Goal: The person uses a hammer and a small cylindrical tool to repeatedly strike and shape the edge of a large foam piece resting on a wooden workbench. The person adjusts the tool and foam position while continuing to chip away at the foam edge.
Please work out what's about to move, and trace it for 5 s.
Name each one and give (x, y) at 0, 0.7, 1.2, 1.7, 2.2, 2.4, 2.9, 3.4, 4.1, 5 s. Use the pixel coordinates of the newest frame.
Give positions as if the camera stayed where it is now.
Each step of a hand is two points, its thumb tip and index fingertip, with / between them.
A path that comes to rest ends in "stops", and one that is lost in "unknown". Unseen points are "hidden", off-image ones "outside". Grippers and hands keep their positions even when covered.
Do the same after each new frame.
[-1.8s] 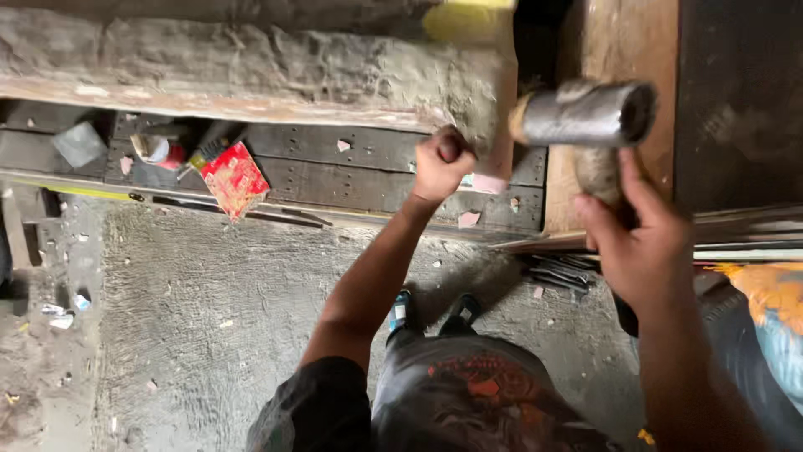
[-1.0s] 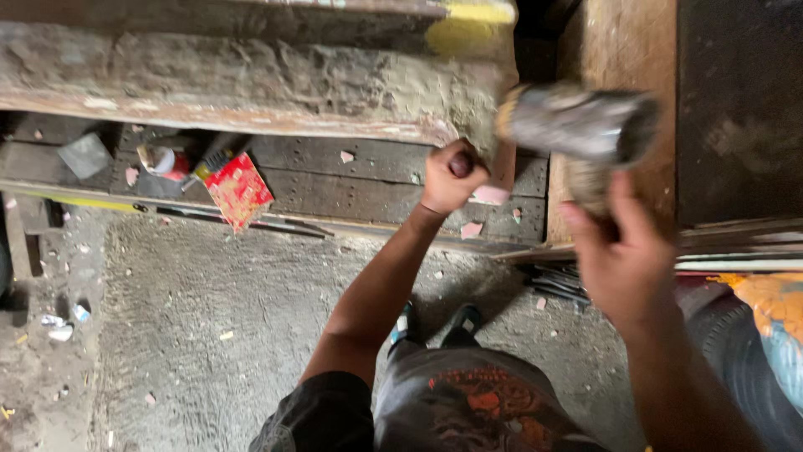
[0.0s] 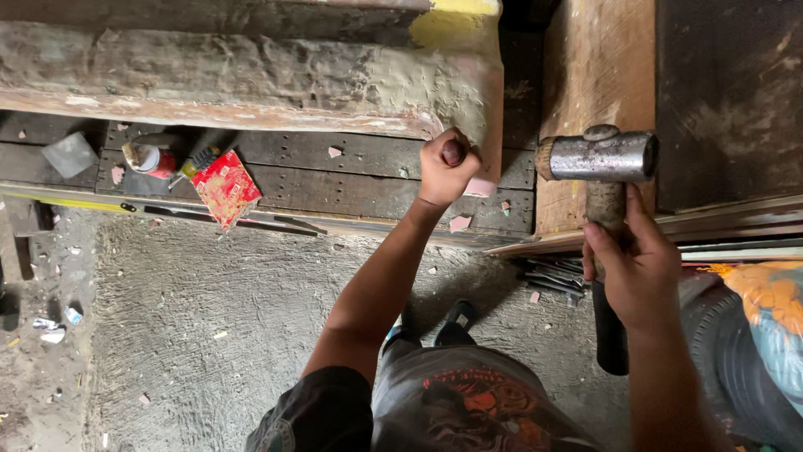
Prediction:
metal-headed hammer with black grip: (605, 213) (627, 156) (612, 176) (629, 169) (604, 225) (600, 231) (602, 224) (604, 219) (653, 167) (648, 200)
small chisel tool with dark red handle: (453, 152) (467, 148) (458, 152) (468, 157) (435, 179) (446, 176) (460, 163) (476, 155) (473, 148) (486, 168)
left hand: (474, 151)/(466, 154) (489, 146)/(480, 144) (478, 153)/(467, 155) (487, 158)/(477, 158) (456, 176)/(448, 184) (468, 175)/(459, 182) (480, 159)/(470, 166) (495, 152)/(480, 159) (492, 150)/(479, 158) (501, 163)/(495, 167)
right hand: (590, 230)/(617, 177) (604, 199)/(630, 136) (594, 210)/(625, 144) (602, 203)/(644, 141) (591, 246)/(610, 196) (587, 250)/(608, 201) (589, 246)/(613, 196) (590, 241)/(615, 190) (628, 203)/(667, 150) (620, 221)/(658, 174)

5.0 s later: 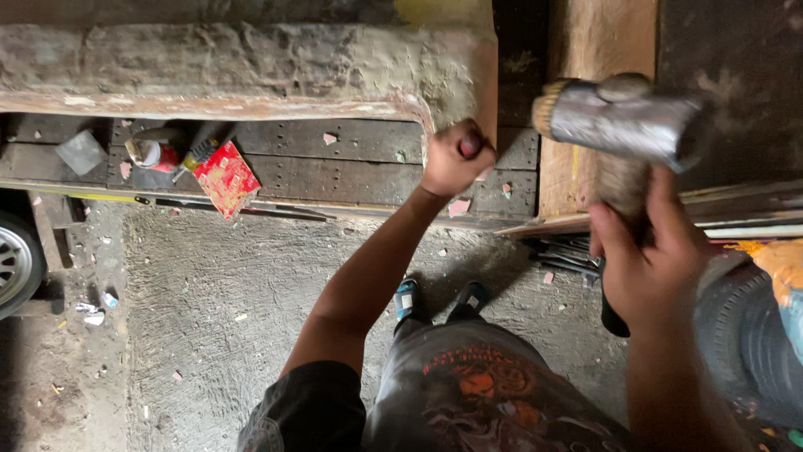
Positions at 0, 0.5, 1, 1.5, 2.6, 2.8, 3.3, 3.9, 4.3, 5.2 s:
metal-headed hammer with black grip: (621, 176) (613, 162) (607, 198) (589, 314) (461, 265) (435, 268) (431, 263) (537, 270) (578, 253) (583, 240)
small chisel tool with dark red handle: (469, 146) (437, 138) (439, 150) (433, 179) (349, 258) (343, 248) (342, 246) (399, 169) (432, 165) (447, 174)
left hand: (486, 140)/(479, 145) (457, 139)/(451, 143) (461, 143)/(450, 151) (458, 177)/(444, 178) (353, 269)/(350, 249) (350, 256)/(347, 235) (346, 256)/(344, 245) (431, 171)/(420, 171) (462, 164)/(451, 164) (478, 175)/(461, 176)
right hand: (593, 200)/(632, 147) (593, 205)/(634, 142) (588, 227)/(611, 174) (575, 331)/(582, 321) (446, 280)/(459, 274) (423, 280)/(434, 279) (422, 277)/(428, 280) (519, 283)/(531, 260) (563, 271)/(574, 244) (569, 260)/(574, 232)

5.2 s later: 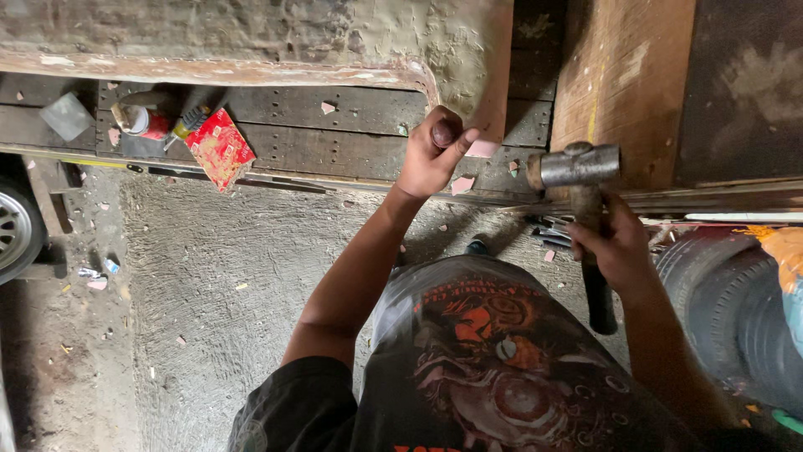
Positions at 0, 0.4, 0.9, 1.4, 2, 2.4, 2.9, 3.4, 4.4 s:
metal-headed hammer with black grip: (586, 207) (547, 160) (628, 146) (620, 156) (590, 186) (629, 162) (621, 179) (638, 193) (621, 216)
small chisel tool with dark red handle: (442, 133) (470, 130) (464, 128) (461, 128) (447, 160) (429, 146) (456, 145) (422, 147) (496, 221)
left hand: (475, 134)/(456, 136) (492, 132)/(479, 123) (488, 132)/(472, 127) (486, 130)/(472, 128) (473, 143)/(465, 140) (460, 144)/(444, 147) (479, 149)/(468, 146) (446, 146)/(435, 151) (520, 228)/(514, 214)
right hand: (570, 228)/(577, 199) (554, 181)/(575, 145) (603, 192)/(662, 120) (597, 197)/(645, 120) (566, 197)/(600, 122) (613, 199)/(654, 130) (595, 218)/(630, 166) (615, 234)/(655, 165) (606, 245)/(642, 186)

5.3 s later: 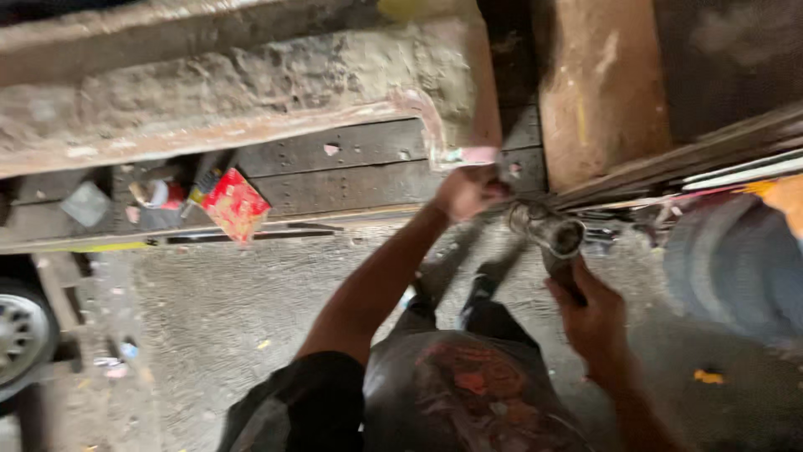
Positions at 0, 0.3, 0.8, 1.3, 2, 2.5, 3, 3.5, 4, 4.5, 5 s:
metal-headed hammer with black grip: (558, 257) (605, 280) (614, 280) (610, 279) (586, 273) (491, 248) (425, 239) (556, 267) (607, 246) (594, 240) (593, 236)
small chisel tool with dark red handle: (487, 191) (493, 228) (487, 220) (492, 228) (475, 236) (370, 249) (293, 235) (406, 173) (422, 164) (469, 230) (480, 234)
left hand: (507, 202)/(505, 200) (517, 229)/(506, 225) (511, 226)/(498, 219) (510, 237)/(497, 225) (485, 238)/(477, 231) (376, 249)/(368, 246) (307, 231)/(300, 232) (428, 179)/(420, 172) (446, 167)/(437, 167) (486, 241)/(477, 237) (501, 262)/(490, 245)
right hand: (560, 299)/(572, 277) (592, 305)/(599, 281) (603, 299)/(606, 274) (600, 302)/(606, 269) (577, 288)/(580, 274) (487, 272)/(492, 226) (418, 258)/(421, 219) (545, 280)/(569, 241) (597, 268)/(616, 224) (590, 260)/(603, 206) (590, 261)/(601, 204)

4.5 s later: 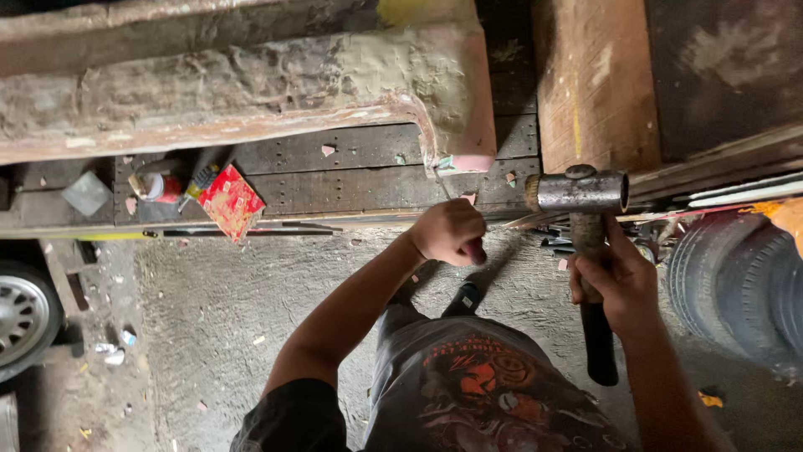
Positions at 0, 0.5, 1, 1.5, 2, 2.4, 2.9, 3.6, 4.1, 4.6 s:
metal-headed hammer with black grip: (587, 241) (586, 238) (595, 290) (590, 257) (600, 257) (556, 252) (588, 269) (485, 257) (466, 260) (567, 253)
small chisel tool with dark red handle: (463, 230) (475, 234) (496, 213) (489, 220) (500, 219) (489, 202) (500, 238) (373, 248) (382, 249) (461, 240)
left hand: (480, 241)/(471, 237) (496, 262)/(484, 245) (518, 212)/(505, 208) (511, 220)/(496, 216) (518, 224)/(506, 215) (516, 217)/(502, 210) (518, 250)/(525, 225) (380, 246)/(371, 244) (394, 242)/(392, 247) (488, 253)/(470, 242)
right hand: (582, 262)/(596, 207) (582, 263)/(595, 205) (567, 292)/(567, 280) (581, 276)/(583, 257) (590, 275)/(599, 245) (559, 280)/(573, 254) (580, 287)/(585, 263) (479, 281)/(489, 232) (459, 279)/(474, 234) (553, 276)/(579, 226)

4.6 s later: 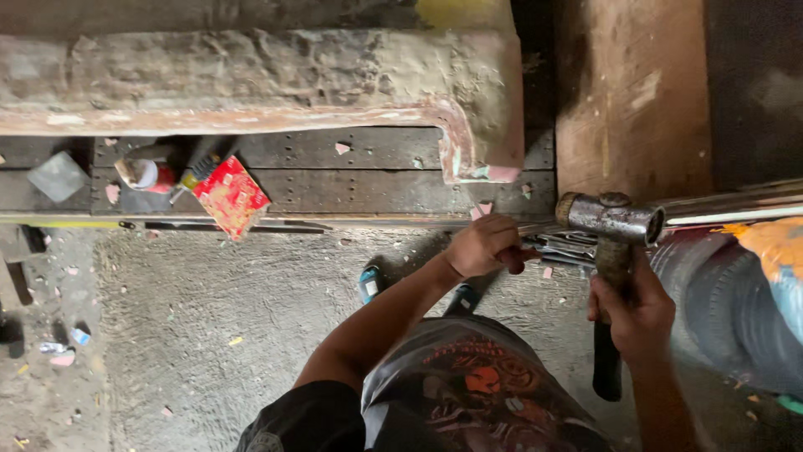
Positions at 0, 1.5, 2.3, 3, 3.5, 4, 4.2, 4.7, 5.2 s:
metal-headed hammer with black grip: (612, 261) (618, 324) (619, 310) (617, 300) (616, 293) (619, 276) (613, 271) (600, 269) (611, 271)
small chisel tool with dark red handle: (499, 244) (518, 244) (520, 235) (499, 250) (472, 231) (419, 232) (398, 241) (394, 260) (436, 162)
left hand: (526, 258)/(510, 246) (544, 249)/(531, 241) (541, 247)/(530, 238) (526, 256)/(507, 252) (484, 221)/(483, 226) (434, 230)/(429, 232) (414, 240)/(409, 241) (415, 261)/(405, 258) (466, 155)/(455, 160)
right hand: (597, 283)/(625, 236) (598, 332)/(606, 321) (605, 328)/(614, 316) (609, 322)/(612, 304) (611, 315)/(612, 291) (616, 297)/(630, 251) (610, 289)/(620, 247) (600, 286)/(606, 244) (609, 292)/(623, 248)

